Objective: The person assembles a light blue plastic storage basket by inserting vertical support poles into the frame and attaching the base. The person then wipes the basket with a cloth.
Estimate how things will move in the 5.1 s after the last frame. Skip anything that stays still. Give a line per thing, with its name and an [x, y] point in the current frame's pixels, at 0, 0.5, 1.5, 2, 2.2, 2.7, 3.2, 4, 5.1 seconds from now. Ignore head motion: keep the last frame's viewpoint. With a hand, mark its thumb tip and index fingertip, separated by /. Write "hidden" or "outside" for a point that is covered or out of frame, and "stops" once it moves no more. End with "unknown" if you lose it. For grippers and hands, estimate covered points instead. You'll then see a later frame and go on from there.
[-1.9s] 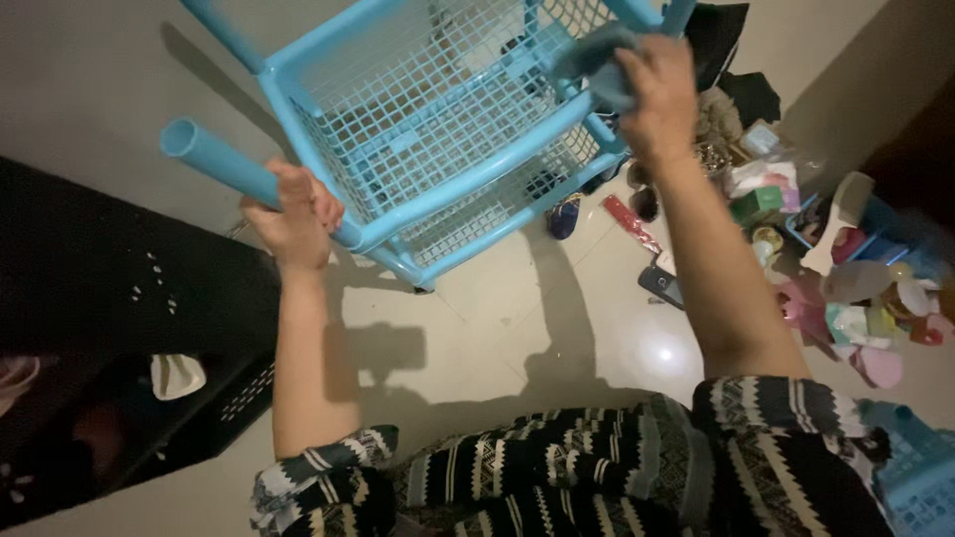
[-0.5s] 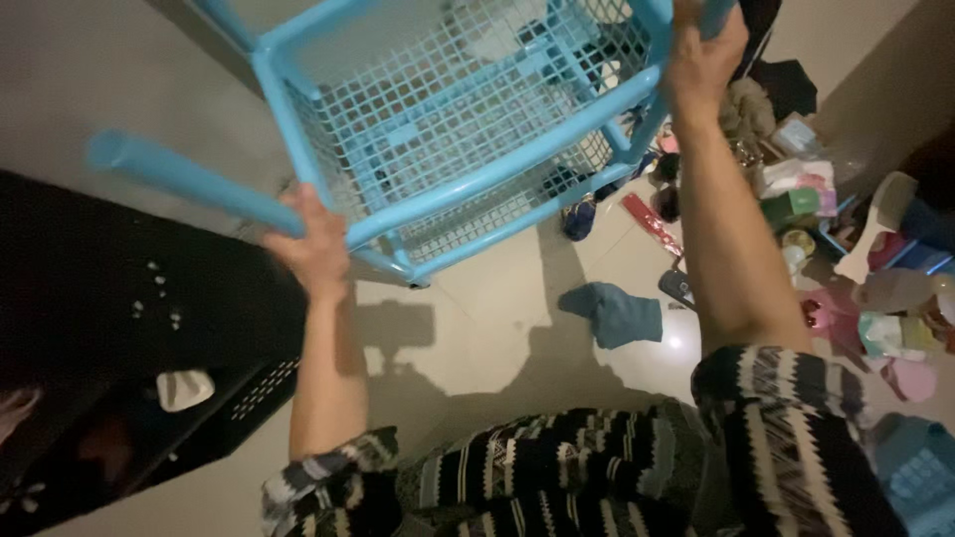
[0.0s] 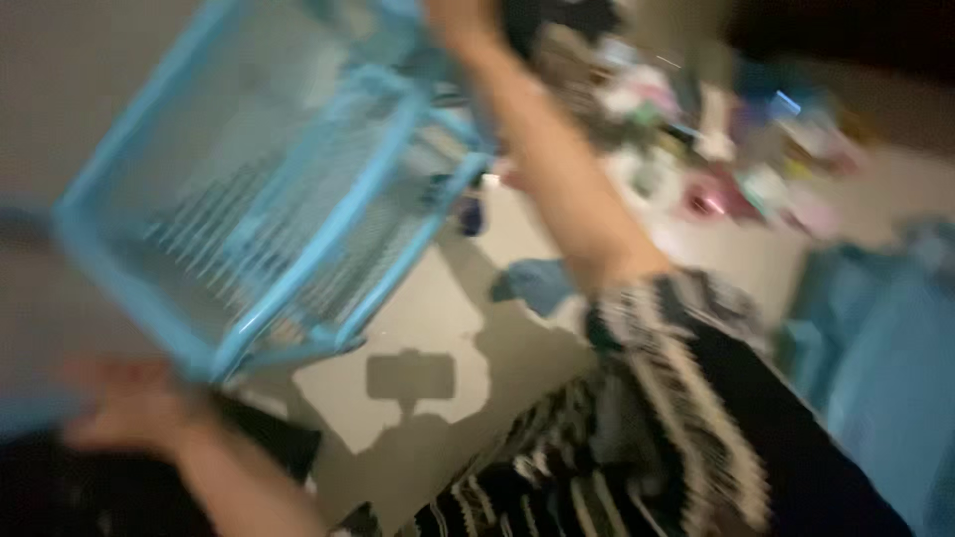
light blue plastic rack with upright poles: [276, 201] [311, 169] [283, 172] stops
light blue plastic mesh basket: [880, 373] [880, 373] [785, 133] [464, 174] [367, 197] [308, 195] [249, 118] [250, 90] [278, 166]
gray-blue cloth: [534, 283] [534, 283] [534, 283] [534, 283] [534, 283] [578, 44] [218, 223] [272, 240] [207, 155]
left hand: [90, 357]/[98, 370] [275, 325]/[212, 337] [671, 289]/[644, 176] [397, 335]/[367, 267] [321, 340]/[274, 262] [275, 341]/[238, 276] [242, 320]/[208, 276] [259, 295]/[242, 266] [310, 316]/[279, 287]

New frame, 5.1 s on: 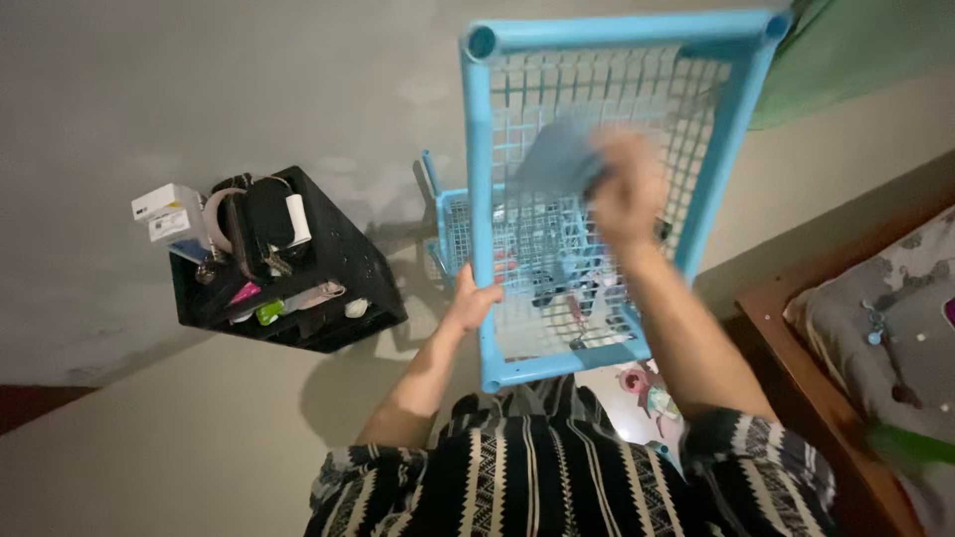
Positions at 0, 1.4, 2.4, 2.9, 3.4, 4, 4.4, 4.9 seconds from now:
light blue plastic mesh basket: [597, 201] [591, 226] [559, 236] [555, 251] [572, 255] [601, 252] [588, 254] [598, 253]
gray-blue cloth: [560, 157] [661, 99] [629, 143] [609, 345] [568, 210] [526, 167] [509, 241] [487, 276]
left hand: [500, 287]/[498, 252] [508, 306]/[510, 273] [493, 323]/[491, 287] [493, 330]/[492, 294] [490, 328]/[495, 295] [495, 331]/[500, 297] [492, 331]/[491, 309] [496, 337]/[494, 306]
right hand: [602, 157]/[588, 138] [650, 130]/[659, 114] [611, 185]/[609, 150] [617, 375]/[603, 371] [577, 245]/[569, 233] [515, 205]/[504, 182] [514, 290]/[507, 272] [491, 286]/[496, 275]

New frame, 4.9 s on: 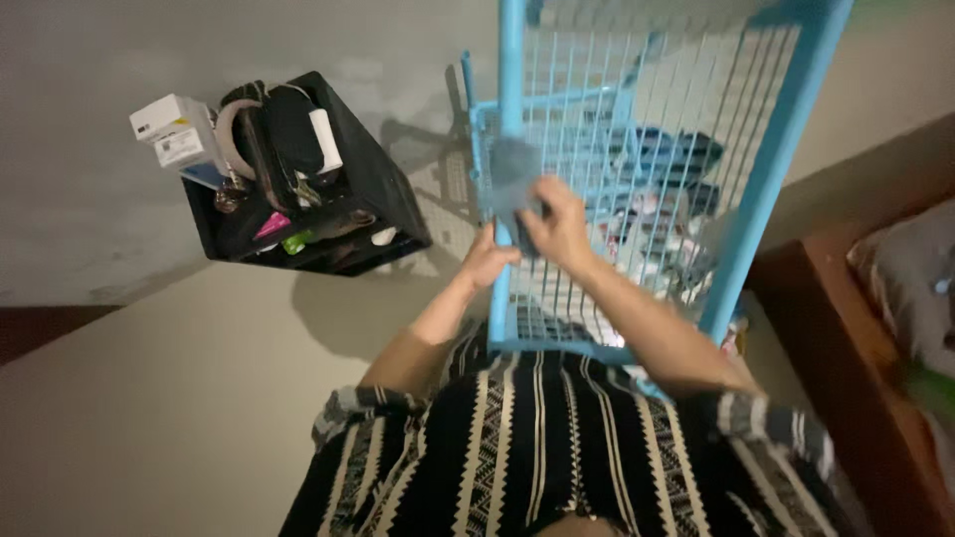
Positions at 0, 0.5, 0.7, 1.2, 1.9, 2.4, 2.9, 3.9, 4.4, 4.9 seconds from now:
light blue plastic mesh basket: [642, 172] [631, 168] [635, 172] [645, 172] [647, 174] [637, 175] [625, 178] [607, 206] [615, 219] [607, 199]
gray-blue cloth: [515, 186] [533, 151] [539, 154] [554, 150] [556, 151] [513, 232] [521, 93] [727, 240] [775, 153] [658, 159]
left hand: [517, 252]/[518, 219] [511, 249]/[520, 203] [516, 248]/[522, 208] [530, 244]/[531, 213] [531, 249]/[532, 219] [520, 252]/[522, 222] [515, 254]/[518, 220] [636, 199]/[680, 110] [605, 230]/[584, 211] [591, 207]/[581, 197]
right hand: [520, 199]/[526, 186] [527, 166]/[531, 150] [528, 163]/[535, 156] [543, 161]/[538, 146] [545, 167]/[544, 149] [505, 244]/[488, 212] [532, 146]/[520, 105] [712, 276]/[703, 232] [737, 199]/[759, 168] [660, 193]/[652, 168]

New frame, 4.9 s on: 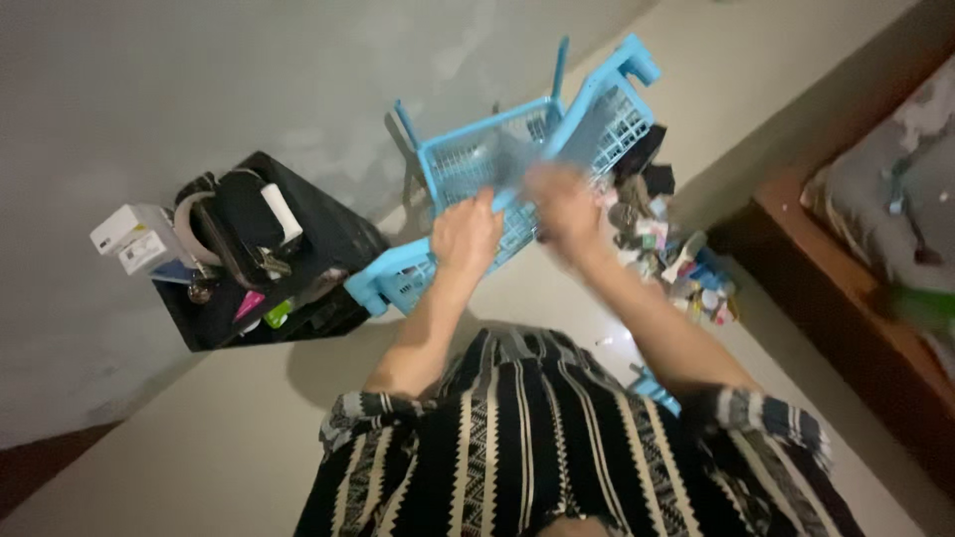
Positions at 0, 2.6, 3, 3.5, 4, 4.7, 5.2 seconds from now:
light blue plastic mesh basket: [507, 201] [482, 145] [498, 154] [519, 171] [491, 157] [447, 147] [441, 147]
gray-blue cloth: [537, 157] [524, 213] [582, 50] [667, 52] [634, 78] [611, 129] [499, 265]
left hand: [496, 211]/[485, 204] [412, 205]/[433, 213] [421, 217]/[425, 237] [424, 226]/[421, 240] [400, 218]/[416, 222] [393, 205]/[414, 206] [405, 215]/[418, 217]
right hand: [549, 186]/[533, 165] [550, 241]/[546, 233] [603, 107]/[578, 74] [708, 33]/[696, 21] [622, 143]/[613, 128] [636, 158]/[646, 132] [550, 274]/[533, 259]

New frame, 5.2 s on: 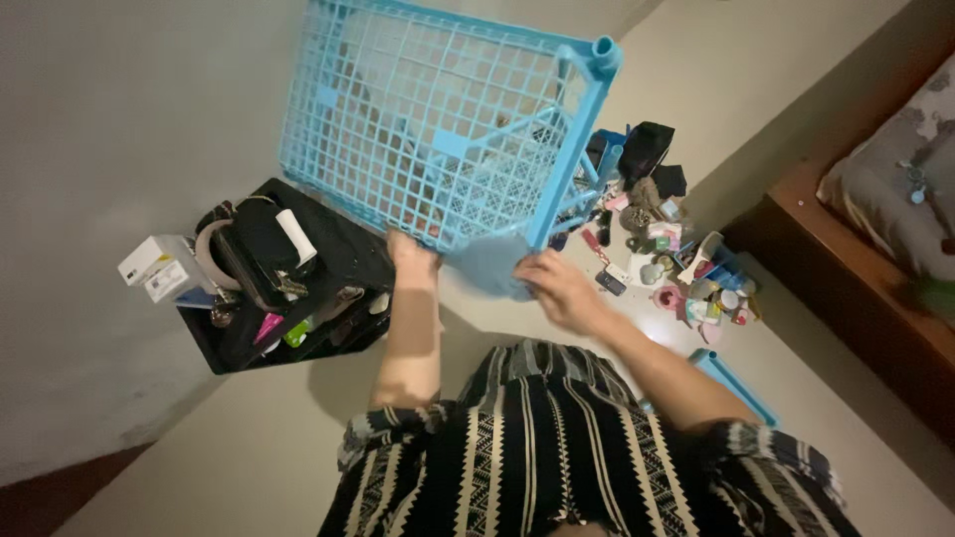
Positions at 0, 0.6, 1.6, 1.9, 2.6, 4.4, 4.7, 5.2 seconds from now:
light blue plastic mesh basket: [433, 127] [415, 139] [469, 150] [528, 251] [495, 230] [464, 176] [457, 152] [479, 174]
gray-blue cloth: [492, 264] [515, 235] [752, 82] [751, 153] [556, 173] [591, 137] [500, 228] [595, 75]
left hand: [395, 201]/[409, 204] [379, 219]/[397, 207] [367, 230]/[323, 224] [442, 233]/[426, 182] [466, 261]/[453, 244] [414, 213]/[422, 215] [395, 211]/[408, 219] [387, 226]/[408, 227]
right hand: [545, 275]/[528, 260] [538, 264]/[521, 245] [706, 104]/[695, 83] [707, 162]/[683, 157] [533, 202]/[523, 177] [587, 167]/[588, 167] [516, 267]/[512, 248] [618, 93]/[622, 67]

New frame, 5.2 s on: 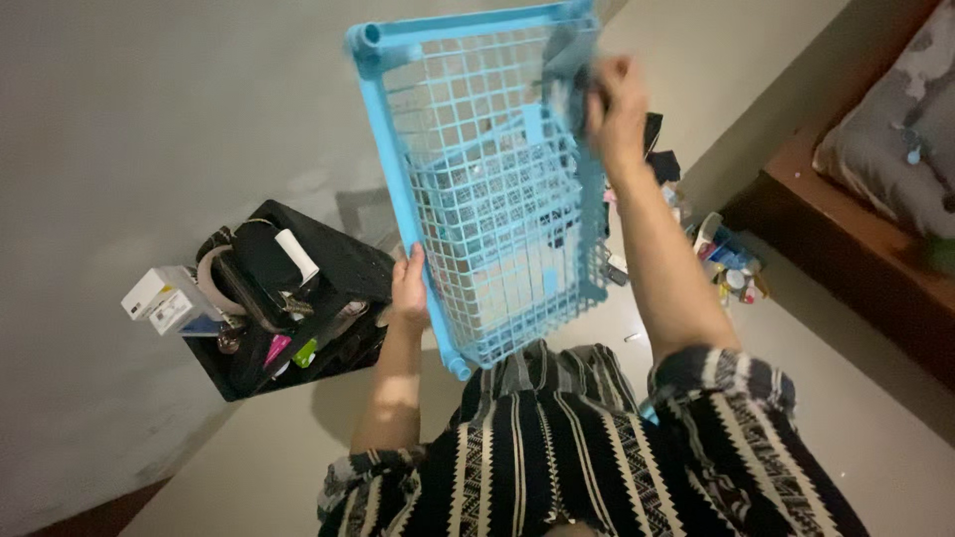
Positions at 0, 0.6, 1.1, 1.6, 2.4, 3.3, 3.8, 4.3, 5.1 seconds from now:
light blue plastic mesh basket: [489, 186] [432, 173] [540, 219] [599, 254] [538, 252] [514, 209] [511, 211] [509, 208] [583, 182]
gray-blue cloth: [570, 75] [609, 335] [656, 342] [695, 395] [695, 386] hidden hidden hidden hidden
left hand: [415, 246]/[434, 245] [439, 244]/[430, 243] [510, 279]/[489, 281] [541, 310]/[523, 301] [510, 328]/[514, 322] [420, 287]/[400, 273] [420, 290]/[398, 276] [397, 293]/[378, 273] [347, 290]/[248, 267]
right hand: [597, 91]/[595, 68] [621, 324]/[622, 311] [671, 339]/[678, 337] [718, 403]/[725, 400] [651, 275]/[660, 254] [642, 193]/[655, 172] [635, 199]/[650, 181] [670, 172]/[714, 128] [713, 149]/[705, 130]

